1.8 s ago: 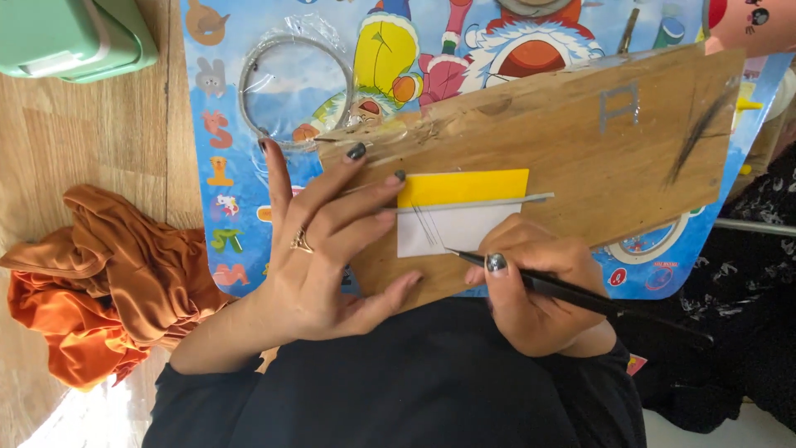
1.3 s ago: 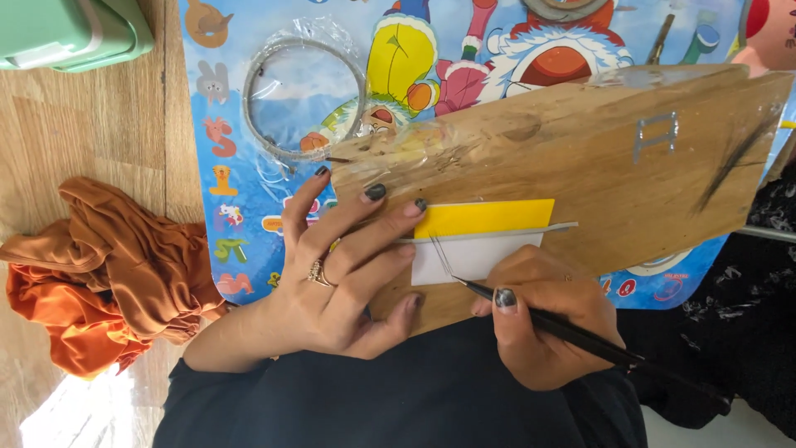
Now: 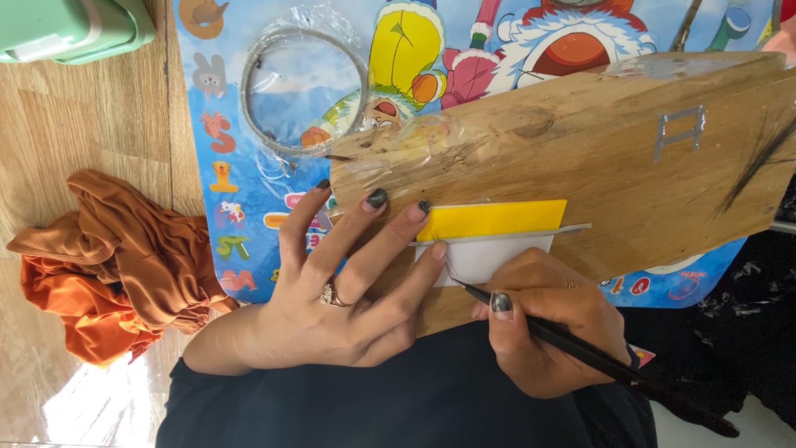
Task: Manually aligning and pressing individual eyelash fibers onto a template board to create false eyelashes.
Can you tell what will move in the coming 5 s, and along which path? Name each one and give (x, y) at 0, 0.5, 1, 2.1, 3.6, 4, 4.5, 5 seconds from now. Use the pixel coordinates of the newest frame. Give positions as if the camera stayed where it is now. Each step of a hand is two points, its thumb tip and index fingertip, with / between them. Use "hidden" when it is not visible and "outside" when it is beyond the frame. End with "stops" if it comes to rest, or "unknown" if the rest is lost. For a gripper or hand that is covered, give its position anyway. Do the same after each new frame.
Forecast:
black tweezers: (590, 355) (592, 358) (597, 362) (592, 362) (585, 357) (584, 354) (586, 360) outside
left hand: (427, 295)/(442, 249) (420, 291)/(432, 250) (424, 290)/(423, 261) (424, 294)/(432, 253) (423, 291)/(434, 251) (420, 294)/(430, 248) (428, 294)/(433, 243) (444, 315)/(445, 234)
right hand: (489, 303)/(488, 327) (487, 309)/(485, 329) (495, 314)/(489, 333) (488, 308)/(485, 327) (482, 306)/(481, 324) (481, 307)/(478, 322) (491, 317)/(489, 318) outside/(743, 431)

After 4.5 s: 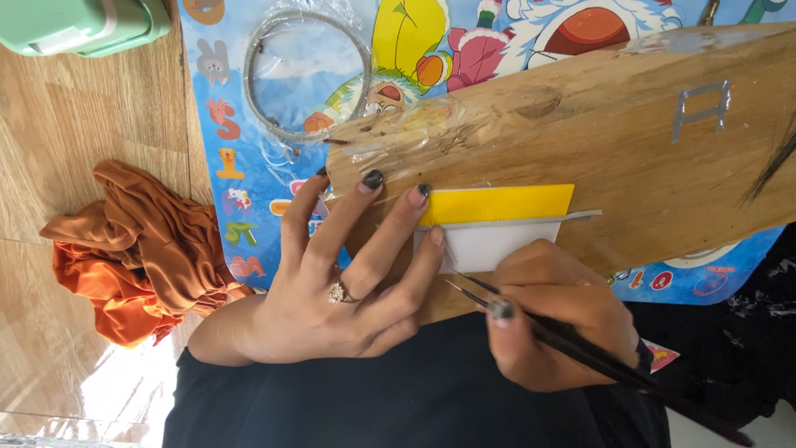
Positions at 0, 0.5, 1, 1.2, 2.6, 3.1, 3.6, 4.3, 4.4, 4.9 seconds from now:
black tweezers: (597, 357) outside outside outside outside outside outside outside outside outside
wooden template board with yellow and white card: (576, 182) (576, 182) (577, 220) (580, 216) (559, 175) stops
left hand: (433, 283)/(439, 231) (449, 304)/(450, 219) (438, 305)/(415, 277) (435, 363)/(382, 276) unknown
right hand: (498, 309)/(496, 311) outside/(769, 439) outside outside outside outside outside outside outside outside

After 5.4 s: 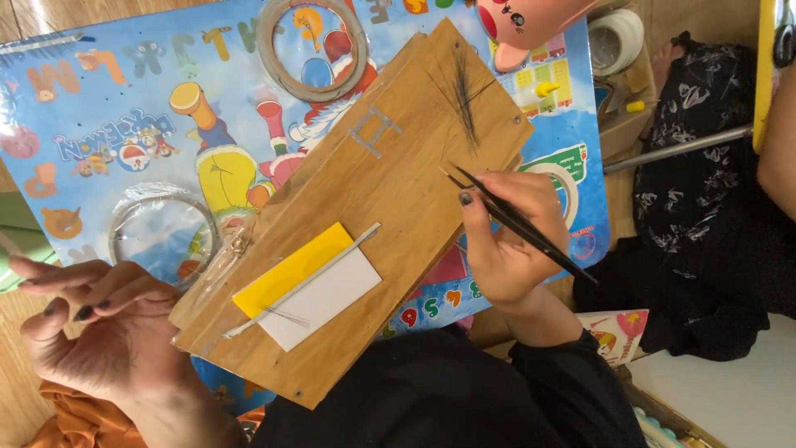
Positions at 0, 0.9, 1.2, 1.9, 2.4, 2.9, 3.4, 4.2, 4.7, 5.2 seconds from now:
black tweezers: (520, 224) (505, 236) (519, 233) (531, 225) (539, 221) (523, 187) (502, 173) (395, 331) (399, 311) (405, 314)
thin black eyelash fiber: hidden hidden (427, 167) (427, 167) (426, 169) (398, 166) (375, 161) (259, 325) (259, 317) (266, 316)
left hand: (59, 311)/(9, 259) (54, 314)/(34, 292) (53, 316)/(34, 302) (52, 317)/(38, 302) (39, 326)/(17, 315) outside (131, 391)/(99, 353) (276, 359)/(206, 334) (278, 349)/(234, 321) (288, 338)/(248, 321)
right hand: (471, 196)/(492, 185) (459, 191)/(480, 186) (467, 197)/(483, 193) (471, 208)/(489, 196) (473, 197)/(484, 190) (450, 175)/(460, 175) (430, 165)/(439, 159) (343, 326)/(339, 321) (346, 324)/(338, 317) (349, 329)/(343, 322)

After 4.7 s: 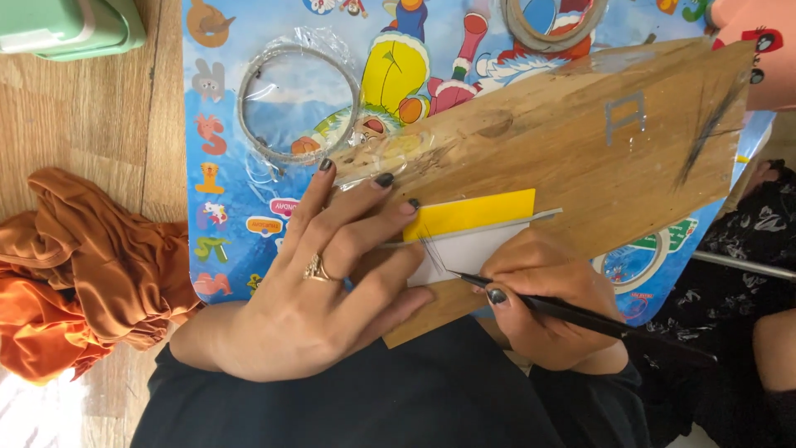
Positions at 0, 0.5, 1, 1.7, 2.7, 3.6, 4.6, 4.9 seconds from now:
black tweezers: (577, 317) (577, 323) (577, 324) (575, 320) (606, 322) (724, 417) (770, 267) (769, 260)
left hand: (427, 292)/(415, 245) (430, 283)/(412, 249) (435, 282)/(405, 260) (429, 265)/(430, 245) (434, 267)/(437, 245) (443, 324)/(440, 227) (421, 293)/(395, 172) (424, 290)/(394, 178)
right hand: (492, 298)/(491, 289) (487, 303)/(491, 295) (487, 301)/(507, 289) (484, 298)/(507, 283) (532, 323)/(548, 292) (716, 346)/(711, 368) (718, 225)/(737, 223) (719, 219)/(736, 218)

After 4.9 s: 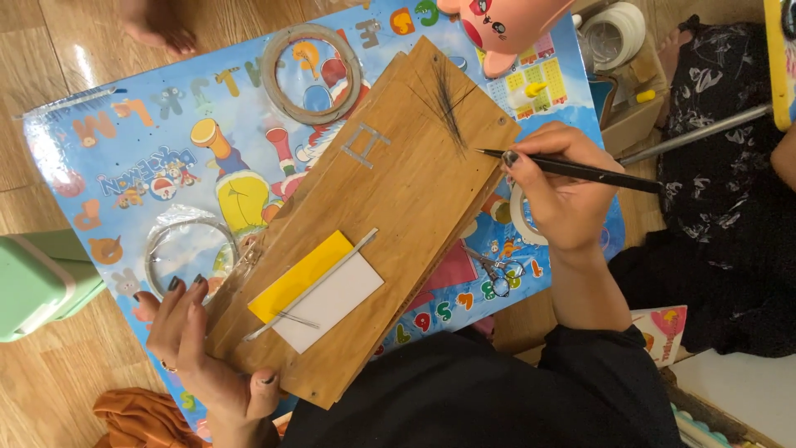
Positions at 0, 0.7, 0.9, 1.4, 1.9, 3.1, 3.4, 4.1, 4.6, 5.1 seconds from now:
black tweezers: (570, 169) (629, 212) (530, 181) (511, 154) (509, 143) (426, 323) (431, 326) (411, 331) (411, 333) (500, 316)
thin black eyelash fiber: hidden hidden hidden (402, 158) (403, 159) (314, 312) (319, 312) (308, 318) (311, 319) hidden
left hand: (271, 365)/(205, 299) (272, 352)/(214, 296) (274, 349)/(217, 298) (279, 351)/(225, 300) (284, 353)/(228, 302) (303, 344)/(262, 337) (305, 342)/(281, 329) (308, 344)/(297, 313) (310, 346)/(298, 312) (310, 344)/(280, 315)
right hand: (513, 160)/(520, 154) (547, 204)/(559, 196) (461, 179)/(470, 177) (446, 165)/(453, 163) (437, 162)/(447, 162) (378, 327)/(368, 311) (379, 331)/(369, 316) (361, 335)/(354, 313) (362, 335)/(353, 314) (453, 328)/(463, 309)

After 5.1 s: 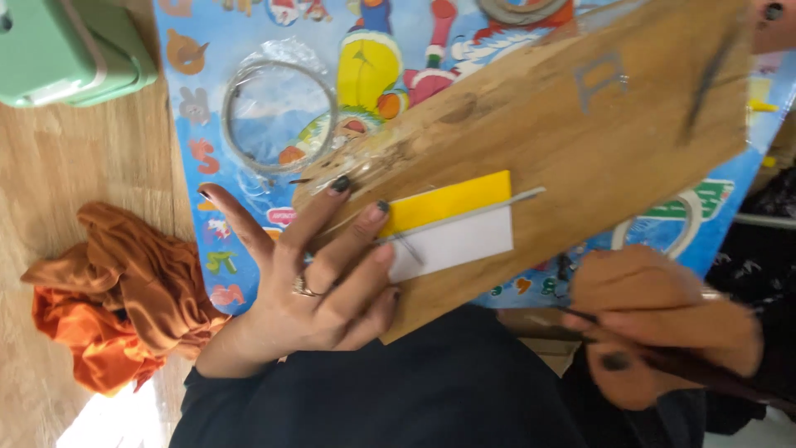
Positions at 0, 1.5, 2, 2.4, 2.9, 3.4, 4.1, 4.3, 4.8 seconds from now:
black tweezers: (678, 363) outside (792, 229) outside (782, 201) outside (687, 298) (587, 342) (570, 336)
thin black eyelash fiber: hidden hidden hidden (666, 148) (633, 123) (645, 113) (473, 241) (435, 269) (422, 262)
left hand: (400, 281)/(391, 240) (270, 242)/(215, 223) (278, 241)/(221, 222) (275, 238)/(225, 219) (291, 238)/(242, 214) (297, 242)/(249, 218) (395, 291)/(359, 256) (399, 291)/(360, 260) (406, 302)/(384, 264)
right hand: (596, 344)/(615, 329) (755, 234)/(783, 242) (690, 184)/(719, 190) (707, 190)/(741, 197) (678, 161)/(704, 166) (687, 140)/(713, 145) (630, 269)/(659, 269) (504, 315)/(512, 310) (483, 308)/(481, 307)

